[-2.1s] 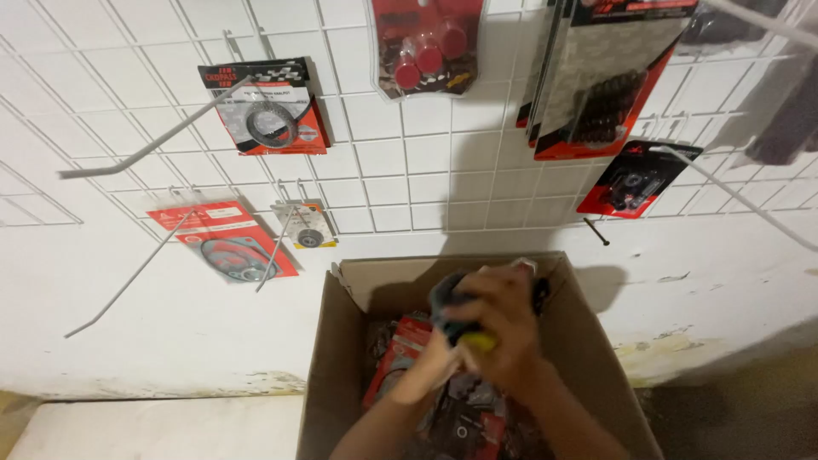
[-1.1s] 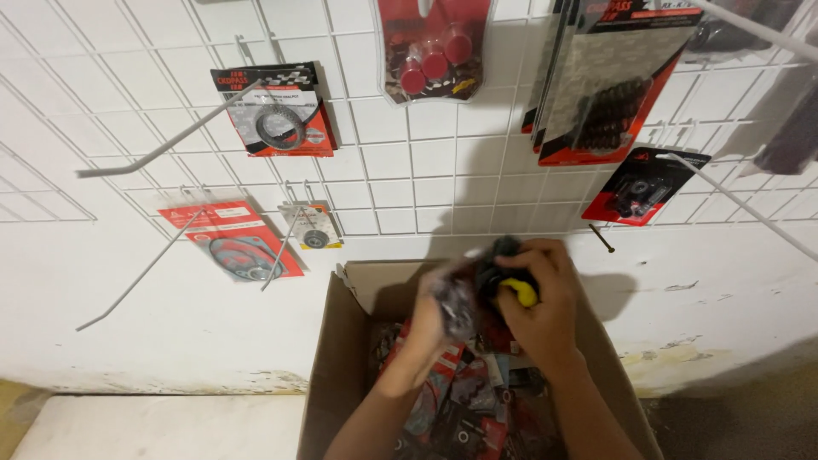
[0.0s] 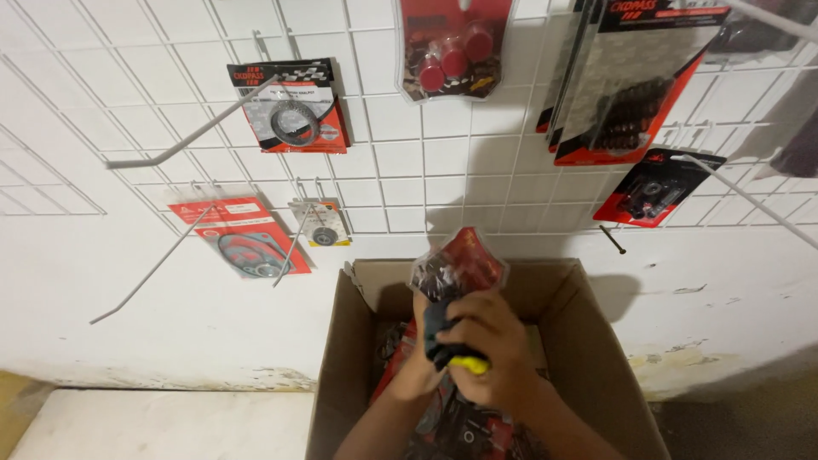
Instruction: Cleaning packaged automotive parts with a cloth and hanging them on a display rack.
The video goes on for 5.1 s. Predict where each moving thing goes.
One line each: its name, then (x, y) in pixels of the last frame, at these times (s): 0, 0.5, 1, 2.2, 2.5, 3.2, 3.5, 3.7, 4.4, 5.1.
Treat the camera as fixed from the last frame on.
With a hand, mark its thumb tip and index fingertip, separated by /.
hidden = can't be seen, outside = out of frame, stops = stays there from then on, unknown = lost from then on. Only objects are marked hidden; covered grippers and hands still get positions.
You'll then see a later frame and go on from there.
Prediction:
dark gray and yellow cloth: (450, 339) (475, 331) (472, 329) (496, 299) (493, 319) (504, 302) (539, 278) (501, 305) (519, 295) (472, 324)
red blister pack of rollers: (458, 271) (482, 281) (486, 279) (465, 293) (497, 282) (484, 321) (495, 311) (481, 313) (476, 297) (469, 276)
left hand: (467, 278)/(475, 264) (477, 294)/(485, 277) (479, 297)/(477, 269) (469, 268)/(486, 260) (483, 279)/(494, 264) (490, 267)/(508, 268) (486, 272)/(504, 268) (494, 286)/(510, 269) (486, 270)/(505, 268) (458, 265)/(476, 263)
right hand: (448, 356)/(443, 339) (464, 351)/(466, 328) (454, 356)/(459, 329) (497, 316)/(489, 293) (477, 334)/(479, 309) (508, 308)/(499, 299) (542, 284)/(535, 264) (495, 324)/(493, 302) (520, 294)/(512, 281) (479, 345)/(476, 326)

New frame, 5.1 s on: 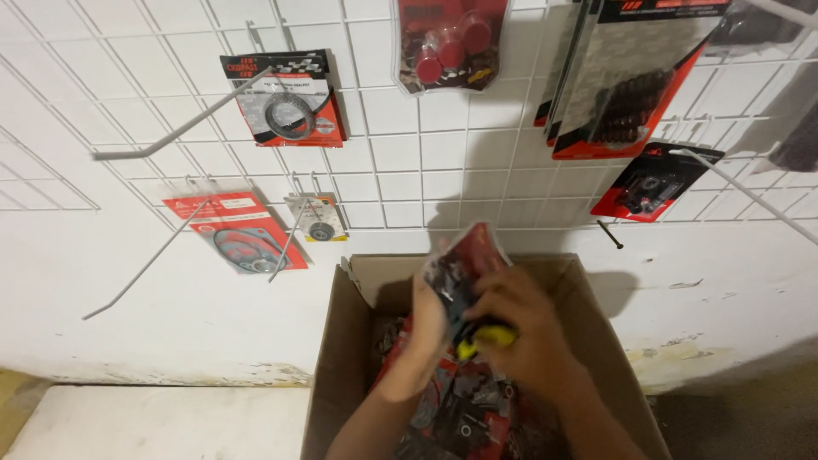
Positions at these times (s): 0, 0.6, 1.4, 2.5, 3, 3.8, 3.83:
dark gray and yellow cloth: (468, 319) (482, 326) (528, 287) (479, 324) (495, 318) (560, 275) (557, 271)
red blister pack of rollers: (465, 271) (510, 267) (490, 306) (478, 272) (474, 254) (476, 262) (483, 265)
left hand: (454, 260)/(473, 258) (477, 278)/(482, 250) (485, 267)/(503, 284) (469, 275)/(478, 247) (484, 259)/(482, 223) (453, 240)/(474, 232) (451, 237)/(471, 227)
right hand: (475, 340)/(472, 321) (478, 333)/(482, 308) (527, 284)/(524, 266) (466, 336)/(471, 307) (475, 305)/(499, 264) (553, 264)/(590, 226) (545, 266)/(580, 228)

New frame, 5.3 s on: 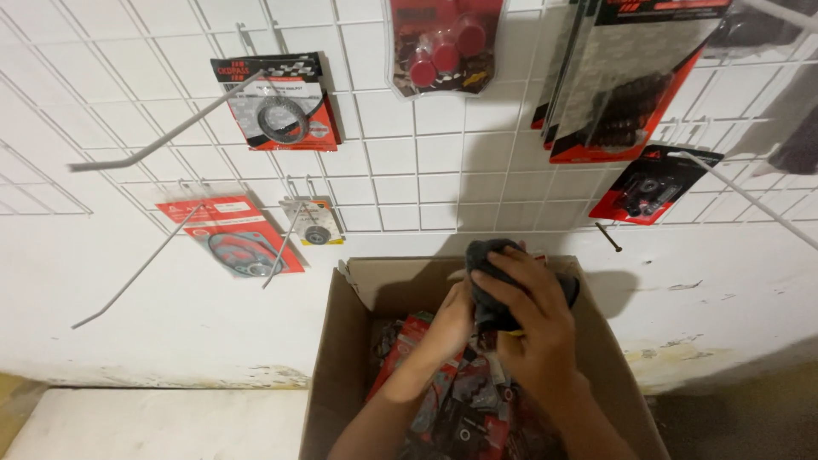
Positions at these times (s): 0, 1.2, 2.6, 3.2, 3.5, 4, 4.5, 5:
dark gray and yellow cloth: (501, 284) (485, 308) (519, 281) (499, 295) (544, 271) (496, 297) (494, 291) (501, 292)
red blister pack of rollers: (483, 319) (462, 259) (488, 294) (482, 310) (493, 296) (481, 316) (455, 263) (462, 261)
left hand: (479, 297)/(486, 279) (438, 257)/(469, 253) (452, 260)/(506, 256) (467, 258)/(516, 243) (459, 257)/(500, 250) (466, 265)/(495, 265) (399, 236)/(452, 227) (411, 244)/(468, 241)
right hand: (501, 322)/(478, 276) (488, 362)/(456, 331) (538, 313)/(503, 267) (509, 328)/(485, 293) (542, 294)/(527, 263) (499, 323)/(479, 290) (498, 307)/(482, 290) (500, 304)/(493, 289)

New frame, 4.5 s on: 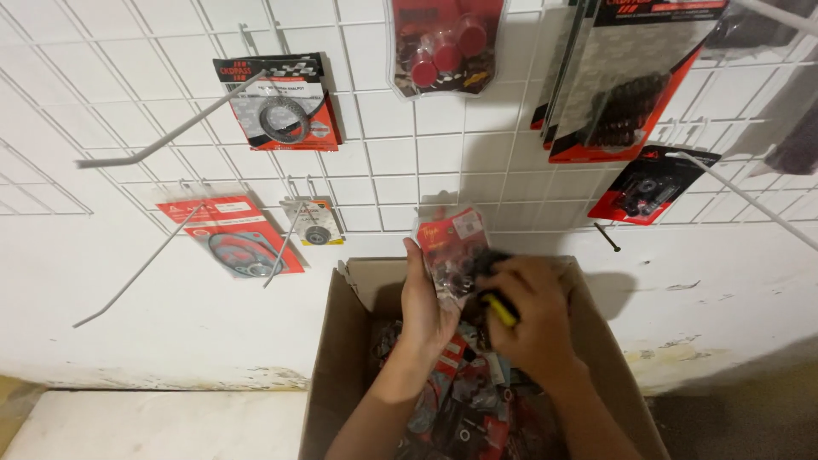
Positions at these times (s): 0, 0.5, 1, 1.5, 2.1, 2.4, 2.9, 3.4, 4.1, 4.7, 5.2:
dark gray and yellow cloth: (492, 286) (499, 287) (520, 277) (500, 311) (479, 306) (478, 318) (488, 323) (503, 298) (531, 277) (499, 299) (513, 303)
red blister pack of rollers: (454, 258) (460, 257) (484, 271) (492, 273) (475, 260) (465, 257) (473, 263) (505, 272) (499, 303) (495, 274) (500, 277)
left hand: (398, 232)/(451, 223) (410, 240)/(466, 237) (449, 243)/(493, 234) (460, 249)/(500, 249) (424, 243)/(463, 251) (416, 235)/(462, 228) (422, 237)/(462, 247) (464, 261)/(486, 264) (483, 261)/(496, 282) (459, 253)/(481, 269) (462, 259)/(481, 266)
right hand: (496, 302)/(480, 285) (498, 299)/(491, 284) (520, 303)/(511, 259) (499, 317)/(485, 297) (465, 331)/(448, 312) (472, 343)/(462, 319) (471, 336)/(458, 323) (492, 309)/(472, 289) (522, 291)/(519, 262) (492, 343)/(470, 317) (485, 347)/(466, 325)

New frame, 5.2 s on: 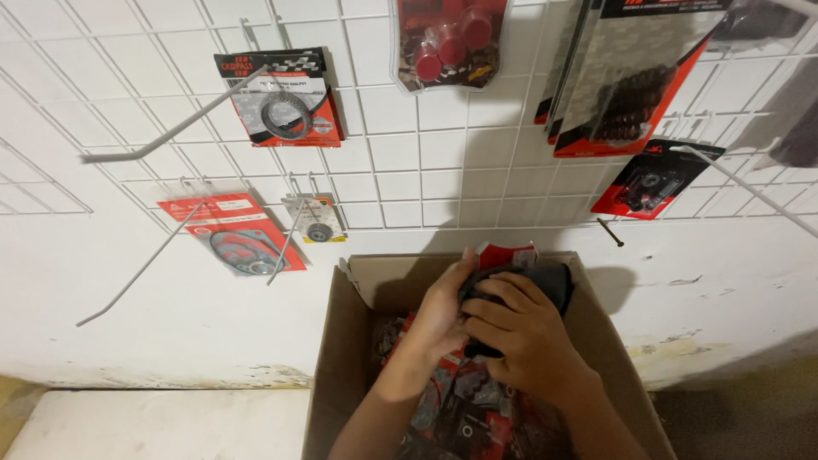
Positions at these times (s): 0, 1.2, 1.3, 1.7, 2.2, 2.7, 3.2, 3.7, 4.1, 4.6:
dark gray and yellow cloth: (514, 300) (508, 361) (501, 378) hidden hidden hidden hidden hidden hidden hidden
red blister pack of rollers: (501, 275) (442, 253) (449, 252) (436, 257) (453, 176) (420, 67) (415, 30) (430, 4) outside outside
left hand: (462, 257)/(481, 264) (391, 224)/(434, 220) (395, 224)/(441, 220) (371, 223)/(418, 202) (401, 172)/(411, 121) (323, 7)/outside outside outside outside outside
right hand: (487, 345)/(467, 323) (477, 337)/(485, 337) (467, 349)/(485, 360) (517, 246)/(481, 246) (532, 209)/(601, 57) (518, 101)/outside (494, 71)/outside (474, 19)/outside (468, 20)/outside (473, 19)/outside

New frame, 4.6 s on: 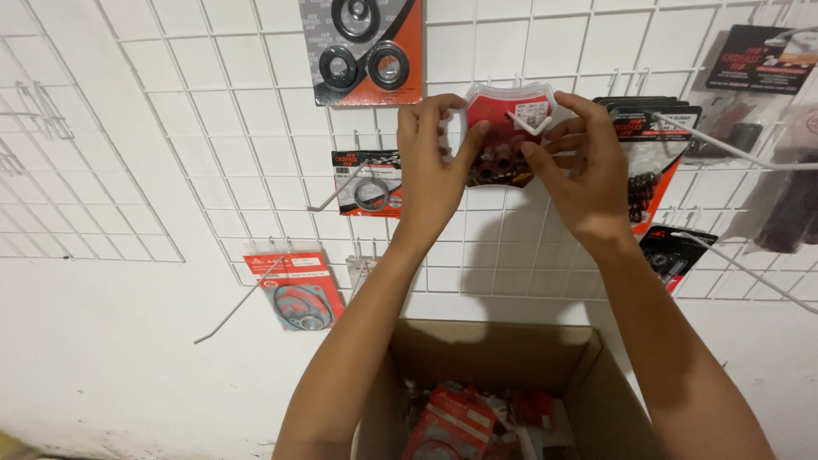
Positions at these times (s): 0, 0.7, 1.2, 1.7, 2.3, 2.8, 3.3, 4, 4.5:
dark gray and yellow cloth: hidden hidden outside outside (538, 441) (522, 396) (543, 365) (544, 314) (551, 304)
red blister pack of rollers: (506, 135) (507, 139) (502, 173) stops
black card of ring seals: hidden hidden hidden hidden (460, 419) (462, 389) (498, 341) (507, 343) (514, 356)
red gasket pack: (451, 428) (451, 428) (451, 428) (451, 428) (510, 449) (539, 414) stops
left hand: (488, 122)/(461, 104) (475, 131)/(464, 109) (455, 286)/(456, 286) (448, 424)/(431, 402) (481, 436)/(481, 429) (492, 342)/(482, 342) (456, 328)/(496, 322) (474, 324)/(512, 308) (482, 333)/(519, 330)
right hand: (526, 146)/(559, 96) (530, 159)/(564, 102) (483, 379)/(497, 378) outside (522, 425)/(507, 392) (523, 389)/(501, 357) (544, 367)/(546, 312) (543, 346)/(531, 299) (555, 338)/(547, 302)

